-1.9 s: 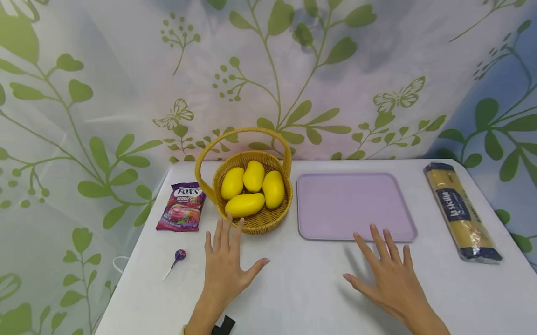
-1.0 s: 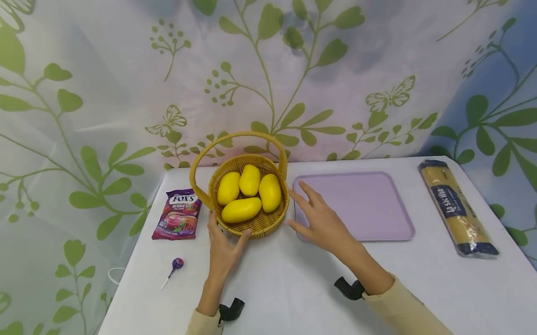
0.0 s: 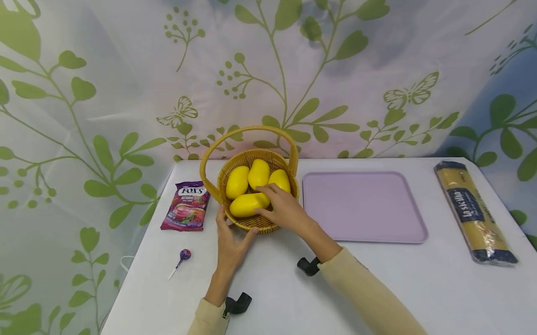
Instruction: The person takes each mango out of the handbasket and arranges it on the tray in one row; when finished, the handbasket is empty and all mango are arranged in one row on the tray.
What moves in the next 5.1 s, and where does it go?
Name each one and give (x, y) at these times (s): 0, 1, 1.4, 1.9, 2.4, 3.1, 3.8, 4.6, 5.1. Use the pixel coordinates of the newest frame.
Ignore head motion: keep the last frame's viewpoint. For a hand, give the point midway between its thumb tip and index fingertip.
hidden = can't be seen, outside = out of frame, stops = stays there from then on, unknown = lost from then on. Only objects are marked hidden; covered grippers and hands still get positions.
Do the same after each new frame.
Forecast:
yellow mango: (249, 205) (248, 205) (249, 205) (246, 196) (248, 196) (253, 196) (270, 195) (326, 207) (320, 200)
right hand: (258, 201) (250, 208) (248, 208) (250, 201) (251, 199) (257, 197) (275, 194) (328, 205) (319, 201)

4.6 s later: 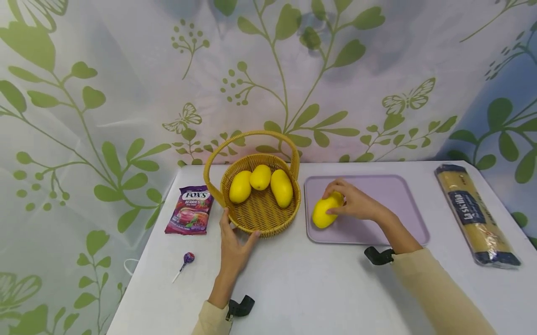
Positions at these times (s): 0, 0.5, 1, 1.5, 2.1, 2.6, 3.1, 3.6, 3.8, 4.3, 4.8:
yellow mango: (327, 209) (321, 202) stops
yellow mango: (282, 188) (282, 188) (282, 188) (282, 188) (282, 188) (282, 188) (282, 188) (269, 194) stops
right hand: (329, 207) (321, 204) (320, 203) (323, 205) (321, 205) (296, 197) (267, 192) (267, 196) stops

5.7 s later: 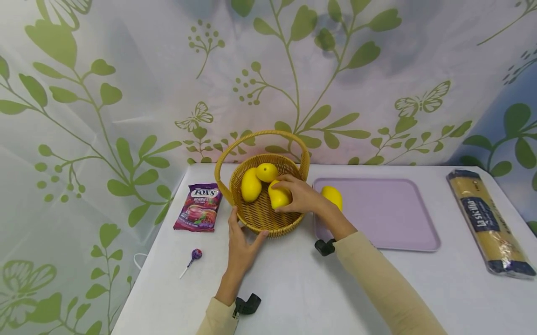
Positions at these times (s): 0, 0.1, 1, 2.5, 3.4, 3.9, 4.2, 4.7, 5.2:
yellow mango: (279, 195) (281, 195) (291, 194) (357, 202) (352, 205) stops
yellow mango: (267, 172) (267, 172) (267, 172) (267, 172) (267, 172) (267, 172) (267, 172) (267, 172) (286, 190)
right hand: (278, 200) (279, 201) (290, 200) (359, 211) (355, 214) (357, 211) (347, 206) (297, 203) (281, 197)

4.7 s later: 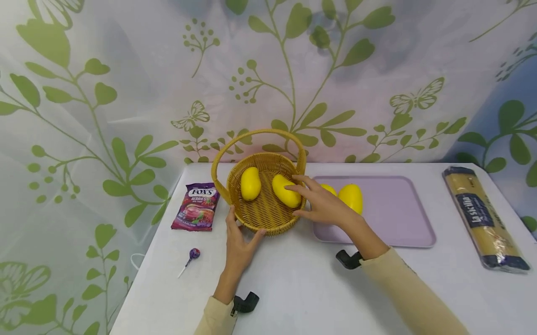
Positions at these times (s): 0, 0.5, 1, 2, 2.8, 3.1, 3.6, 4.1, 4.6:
yellow mango: (286, 191) (281, 188) (274, 195) (274, 192) (274, 192) (274, 188) (298, 185) (356, 184) (382, 197)
right hand: (293, 201) (278, 196) (273, 200) (273, 199) (272, 198) (273, 195) (300, 196) (359, 195) (384, 206)

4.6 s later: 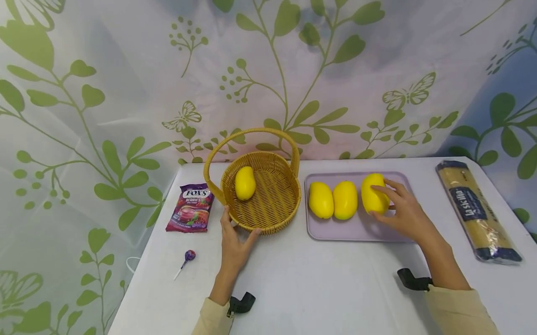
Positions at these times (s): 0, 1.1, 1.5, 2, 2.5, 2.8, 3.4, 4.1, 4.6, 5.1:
right hand: (378, 203) (370, 206) (371, 205) (359, 203) (313, 211) (299, 211) (276, 202) (252, 192) (243, 189) (246, 201)

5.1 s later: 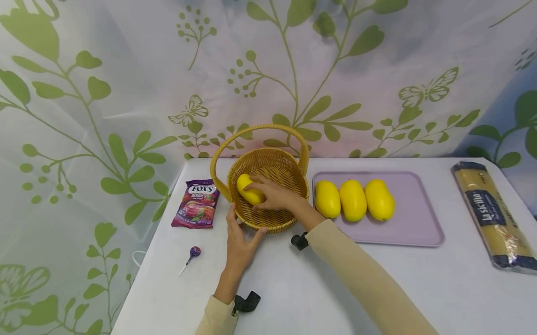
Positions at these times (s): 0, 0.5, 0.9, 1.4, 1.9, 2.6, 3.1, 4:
yellow mango: (250, 189) (255, 189) (264, 188) (282, 187) (310, 187) (371, 182) (412, 193) (408, 201)
right hand: (252, 199) (256, 198) (266, 196) (283, 197) (311, 198) (375, 194) (414, 202) (409, 209)

